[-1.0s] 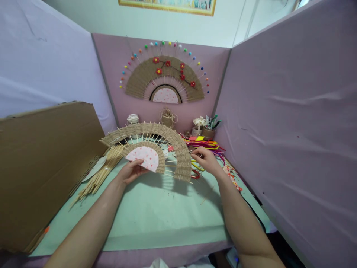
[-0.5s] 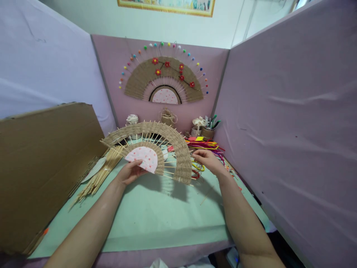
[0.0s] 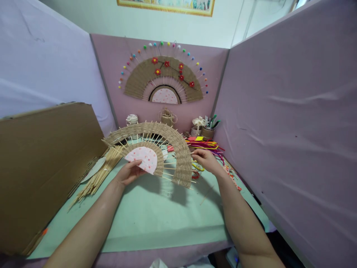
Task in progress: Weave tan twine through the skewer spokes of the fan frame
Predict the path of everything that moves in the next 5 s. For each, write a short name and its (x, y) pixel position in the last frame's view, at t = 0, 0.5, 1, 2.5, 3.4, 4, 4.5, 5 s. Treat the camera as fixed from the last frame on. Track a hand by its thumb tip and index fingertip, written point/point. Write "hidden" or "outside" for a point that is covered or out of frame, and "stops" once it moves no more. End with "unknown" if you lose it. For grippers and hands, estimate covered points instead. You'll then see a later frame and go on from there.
woven twine fan with bare skewer spokes: (155, 147) (154, 147) (155, 149) (157, 152) (157, 158) (157, 162) (153, 165) hidden
right hand: (192, 156)/(190, 158) (193, 153)/(192, 154) (194, 151)/(191, 151) (189, 160)/(185, 160) (190, 154)/(189, 155) (188, 156)/(188, 156) (183, 161)/(184, 160) (184, 158)/(180, 157)

